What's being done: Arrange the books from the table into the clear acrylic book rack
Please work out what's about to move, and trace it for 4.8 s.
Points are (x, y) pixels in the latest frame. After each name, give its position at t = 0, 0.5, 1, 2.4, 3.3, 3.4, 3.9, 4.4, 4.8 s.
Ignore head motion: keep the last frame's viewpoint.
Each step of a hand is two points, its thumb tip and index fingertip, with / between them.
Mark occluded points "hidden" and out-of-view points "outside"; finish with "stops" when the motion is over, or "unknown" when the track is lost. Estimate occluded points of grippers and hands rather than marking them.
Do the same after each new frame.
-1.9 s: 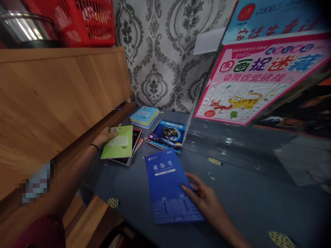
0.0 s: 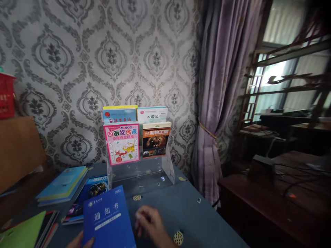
cream and green Three Kingdoms book: (157, 125) (157, 125) (157, 125) (157, 125) (190, 92) (198, 89) (168, 120) (161, 128) (160, 132)
orange and black lion magazine: (156, 142) (156, 142) (156, 142) (156, 142) (156, 141) (156, 141) (156, 147) (159, 151) (159, 151)
right hand: (137, 209)/(139, 217) (166, 136)/(171, 131) (166, 131)/(166, 125) (165, 124)/(169, 123) (219, 75)/(219, 81) (228, 73)/(228, 80) (186, 102)/(185, 105) (176, 111)/(176, 114) (175, 115)/(173, 117)

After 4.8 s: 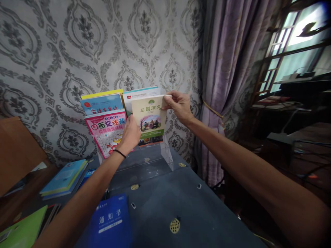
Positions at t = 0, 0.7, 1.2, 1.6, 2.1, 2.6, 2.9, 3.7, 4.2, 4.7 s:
cream and green Three Kingdoms book: (149, 118) (149, 127) (149, 127) (150, 127) (149, 128) (150, 128) (150, 128) (151, 128) (146, 139) (146, 139)
orange and black lion magazine: (151, 141) hidden hidden hidden hidden hidden hidden (156, 90) (176, 72) (149, 146)
left hand: (134, 126)/(138, 118) (140, 139)/(137, 126) (141, 139)/(135, 126) (142, 139)/(136, 126) (139, 128)/(132, 120) (138, 127)/(132, 119) (138, 128)/(133, 119) (140, 128)/(136, 121) (148, 121)/(131, 103) (129, 142)/(132, 141)
right hand: (163, 95)/(164, 98) (159, 118)/(159, 117) (159, 123)/(156, 119) (159, 122)/(162, 114) (159, 112)/(162, 112) (161, 108)/(160, 109) (162, 118)/(157, 113) (169, 83)/(172, 82) (197, 61)/(210, 53) (157, 142)/(157, 140)

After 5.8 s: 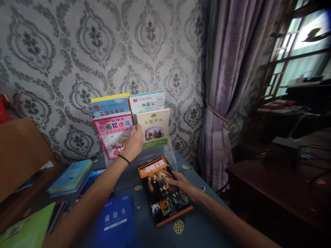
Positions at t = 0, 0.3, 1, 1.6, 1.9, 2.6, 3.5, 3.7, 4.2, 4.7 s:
cream and green Three Kingdoms book: (154, 129) (154, 129) (154, 128) (152, 127) (152, 127) (153, 127) (154, 129) (154, 129) (153, 130) (157, 98)
right hand: (163, 178)/(162, 178) (165, 180)/(171, 181) (164, 119)/(165, 123) (162, 118)/(162, 122) (163, 121)/(163, 122) (165, 124)/(164, 125) (166, 126)/(166, 126) (166, 126)/(167, 125) (164, 125)/(165, 123) (168, 95)/(170, 96)

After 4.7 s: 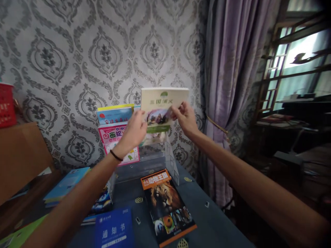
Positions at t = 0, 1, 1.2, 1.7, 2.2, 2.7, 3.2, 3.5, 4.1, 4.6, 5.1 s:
cream and green Three Kingdoms book: (161, 111) (156, 115) (156, 114) (156, 112) (155, 115) (151, 116) (152, 120) (153, 122) stops
left hand: (144, 123)/(148, 114) (148, 110)/(152, 94) (150, 108)/(151, 96) (152, 106)/(151, 96) (148, 108)/(151, 97) (144, 109)/(147, 97) (144, 111)/(150, 99) (144, 112)/(152, 100) (144, 107)/(143, 105) (140, 105)/(143, 107) (138, 107)/(143, 108)
right hand: (171, 108)/(173, 108) (165, 109)/(167, 108) (164, 114)/(167, 109) (153, 140)/(149, 133) (154, 140)/(150, 136) (155, 140)/(150, 135) (167, 135)/(164, 128) (167, 133)/(162, 125) (164, 130)/(163, 127) stops

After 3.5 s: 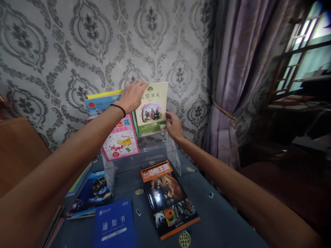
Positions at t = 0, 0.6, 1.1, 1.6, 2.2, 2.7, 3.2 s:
left hand: (140, 98)/(149, 84) (140, 92)/(139, 90) (135, 90)/(139, 92) (132, 93)/(138, 94) (135, 95)/(141, 91) (124, 82)/(129, 83) (135, 91)/(135, 93)
right hand: (168, 122)/(162, 113) (164, 119)/(163, 116) (166, 120)/(164, 113) (166, 118)/(162, 113) (170, 120)/(163, 116) (170, 113)/(166, 105) (160, 91)/(159, 83)

